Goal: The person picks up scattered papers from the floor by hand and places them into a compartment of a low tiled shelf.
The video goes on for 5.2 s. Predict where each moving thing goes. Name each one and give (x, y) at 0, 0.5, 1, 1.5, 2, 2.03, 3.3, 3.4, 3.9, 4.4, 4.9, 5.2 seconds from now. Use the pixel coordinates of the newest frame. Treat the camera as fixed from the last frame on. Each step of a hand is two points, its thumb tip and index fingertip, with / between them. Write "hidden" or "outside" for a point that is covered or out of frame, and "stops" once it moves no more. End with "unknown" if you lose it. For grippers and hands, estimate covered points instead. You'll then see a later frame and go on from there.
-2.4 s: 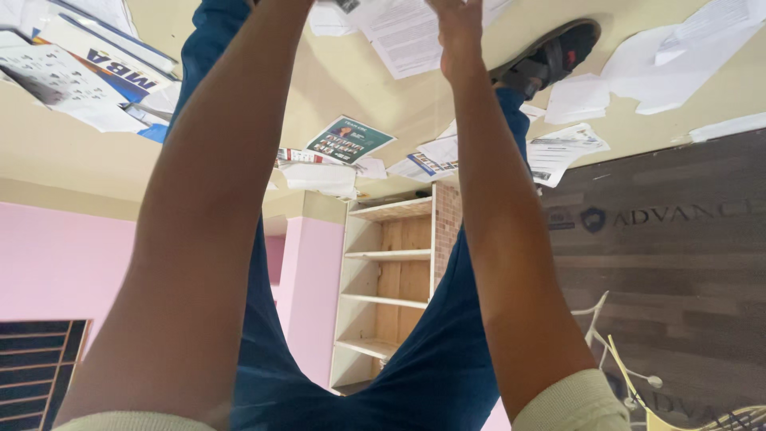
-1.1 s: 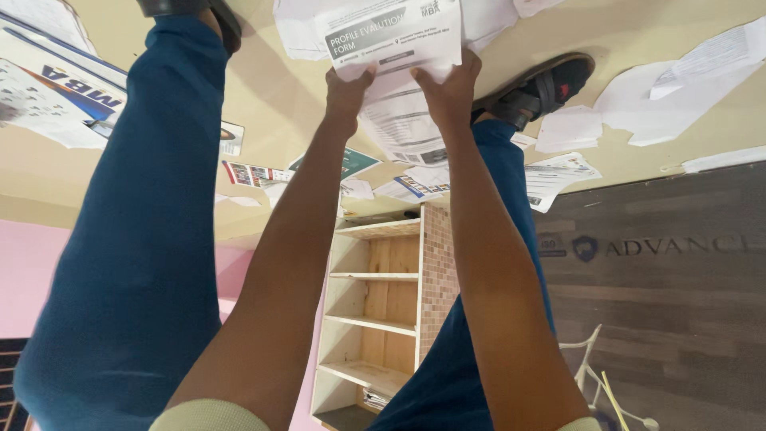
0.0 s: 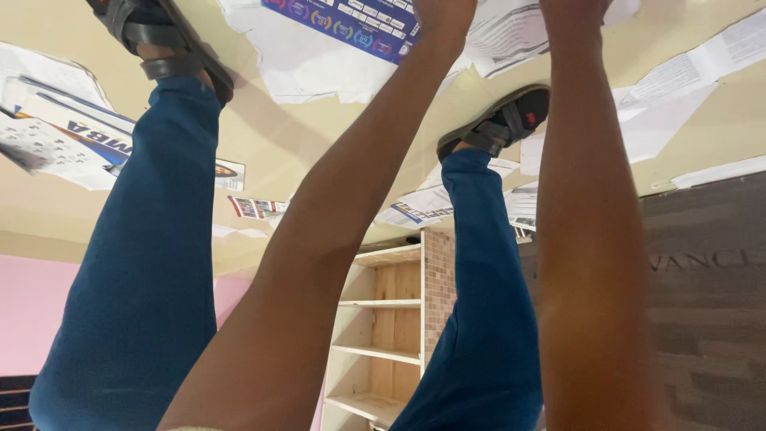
stack of white papers with Profile Evaluation Form: (351, 140) (332, 163) (334, 93) (329, 121) (355, 112) (355, 112) (310, 101) (320, 130) (459, 426) outside outside outside

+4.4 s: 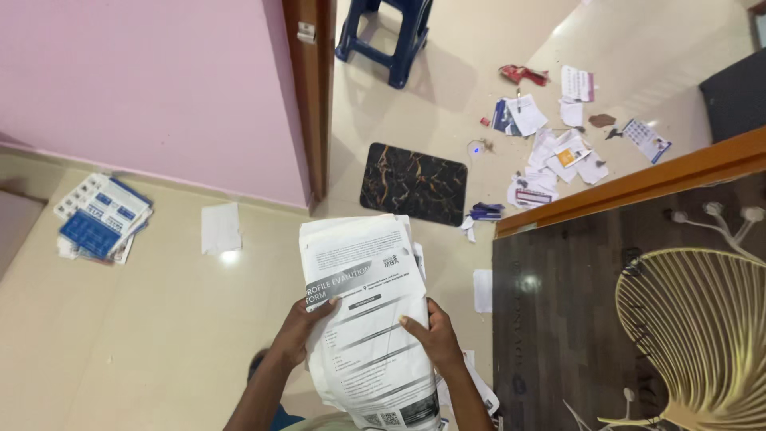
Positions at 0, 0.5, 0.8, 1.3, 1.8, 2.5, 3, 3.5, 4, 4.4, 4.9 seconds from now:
stack of white papers with Profile Evaluation Form: (369, 321) (334, 382) (347, 421) outside outside outside outside (366, 415) outside outside outside
left hand: (334, 305)/(338, 298) (302, 364)/(313, 343) (314, 395)/(324, 370) (356, 416)/(357, 392) outside/(391, 407) outside/(434, 415) outside/(428, 416) (331, 420)/(339, 389) outside outside outside
right hand: (400, 319)/(404, 301) (382, 399)/(386, 380) outside/(394, 429) outside outside outside outside outside outside outside outside

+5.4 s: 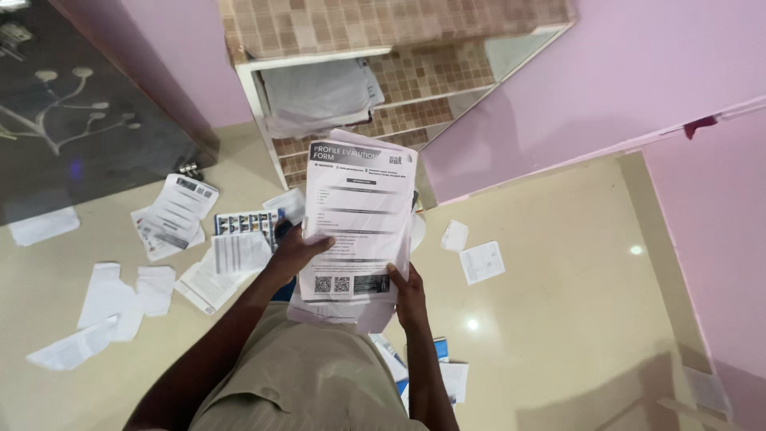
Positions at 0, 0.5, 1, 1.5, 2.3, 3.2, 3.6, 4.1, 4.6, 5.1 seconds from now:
stack of white papers with Profile Evaluation Form: (357, 227) (339, 146) (338, 126) (350, 140) (334, 137) (330, 126) (329, 127) (327, 119) (326, 119) (320, 119)
left hand: (333, 240)/(329, 226) (315, 140)/(314, 129) (314, 114)/(308, 98) (324, 134)/(316, 120) (307, 144)/(305, 144) (300, 124)/(308, 125) (312, 144)/(318, 148) (309, 130)/(312, 133) (310, 139)/(318, 146) (299, 156)/(303, 155)
right hand: (390, 265)/(388, 257) (371, 155)/(375, 152) (374, 111)/(375, 108) (378, 127)/(379, 125) (364, 110)/(368, 105) (358, 118)/(349, 121) (355, 133)/(349, 139) (351, 120)/(348, 120) (359, 125)/(353, 135) (358, 138)/(354, 146)

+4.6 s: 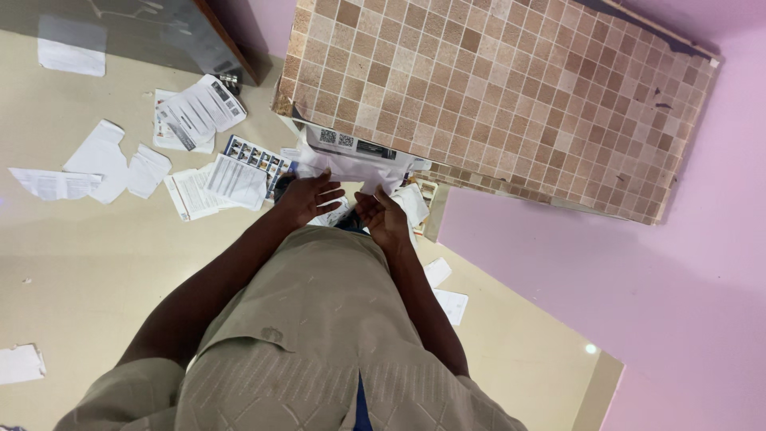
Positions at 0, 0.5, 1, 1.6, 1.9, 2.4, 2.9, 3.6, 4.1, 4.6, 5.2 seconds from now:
left hand: (327, 171)/(332, 177) (311, 174)/(316, 173) (243, 224)/(238, 230) (244, 177)/(235, 173) (253, 192)/(250, 190) (205, 302)/(203, 295) (223, 319)/(222, 311) (105, 387)/(106, 372) outside outside outside
right hand: (381, 185)/(372, 186) (373, 197)/(367, 195) (382, 256)/(390, 262) (352, 274)/(358, 277) (329, 293)/(339, 295) (297, 384)/(299, 382) outside outside outside outside outside

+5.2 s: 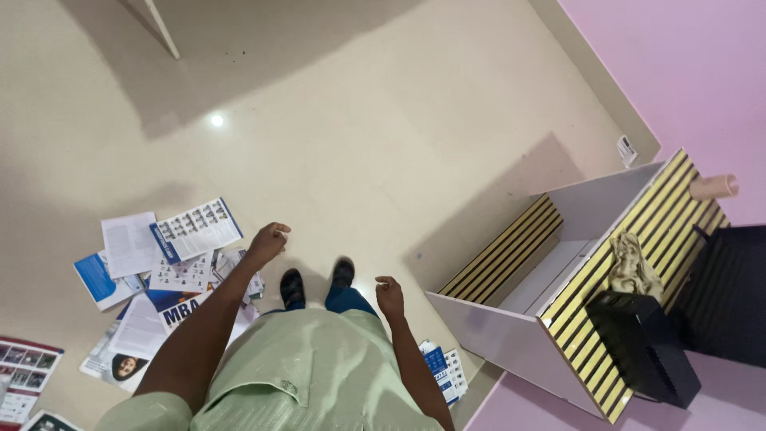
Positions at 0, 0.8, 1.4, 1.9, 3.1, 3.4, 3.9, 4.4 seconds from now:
left hand: (284, 235)/(287, 227) (283, 197)/(282, 194) (296, 283)/(297, 284) (250, 291)/(259, 298) (286, 208)/(296, 212) (299, 203)/(308, 208) (312, 201)/(325, 207) (331, 202)/(341, 205)
right hand: (374, 278)/(373, 272) (367, 128)/(372, 134) (279, 131)/(285, 134) (308, 154)/(317, 155) (180, 114)/(180, 124) (213, 132)/(214, 144) (264, 124)/(257, 128) (271, 112)/(265, 112)

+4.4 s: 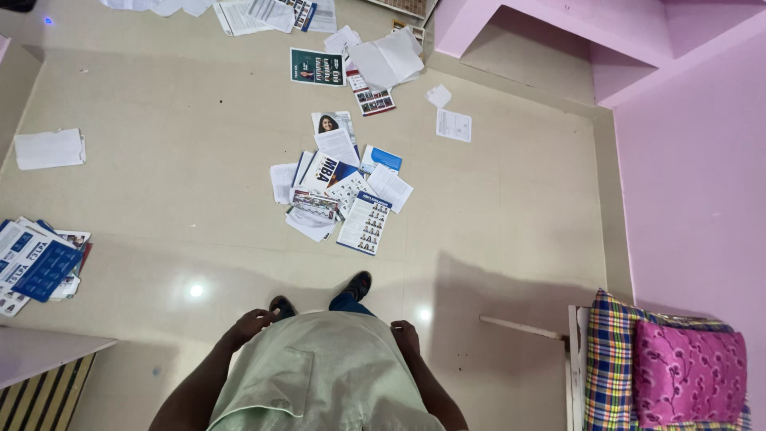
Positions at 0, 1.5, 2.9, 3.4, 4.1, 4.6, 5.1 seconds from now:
blue and white scholarship flyer with portraits: (364, 223) (364, 223) (364, 223) (364, 223) (364, 223) (364, 223) (396, 232)
left hand: (284, 306)/(275, 317) (344, 287)/(333, 292) (348, 244)/(338, 250) (369, 284)/(366, 298) (344, 245)/(339, 255) (374, 174)/(361, 170) (403, 172)/(400, 174)
right hand: (387, 323)/(390, 320) (446, 299)/(446, 303) (441, 254)/(442, 256) (471, 242)/(471, 245) (409, 219)/(408, 226) (418, 160)/(416, 166) (440, 171)/(446, 173)

